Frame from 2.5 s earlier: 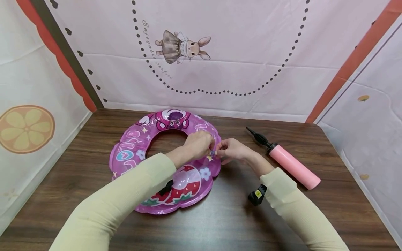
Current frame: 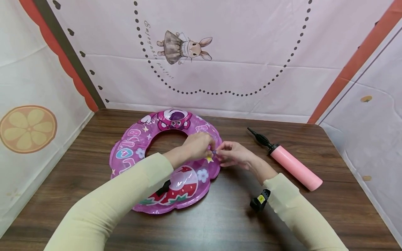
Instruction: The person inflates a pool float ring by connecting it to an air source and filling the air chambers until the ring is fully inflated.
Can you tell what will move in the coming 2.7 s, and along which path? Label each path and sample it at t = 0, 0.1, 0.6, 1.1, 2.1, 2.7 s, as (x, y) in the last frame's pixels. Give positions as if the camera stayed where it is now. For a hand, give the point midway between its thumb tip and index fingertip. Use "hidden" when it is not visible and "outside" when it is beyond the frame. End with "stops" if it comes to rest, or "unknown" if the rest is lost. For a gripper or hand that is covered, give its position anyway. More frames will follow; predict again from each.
pink inflatable swim ring: (166, 160) (166, 160) (166, 160) (166, 160) (166, 161) (175, 159)
left hand: (210, 155) (210, 155) (211, 154) (210, 154) (210, 153) (218, 149)
right hand: (214, 152) (214, 152) (213, 154) (212, 153) (211, 153) (224, 148)

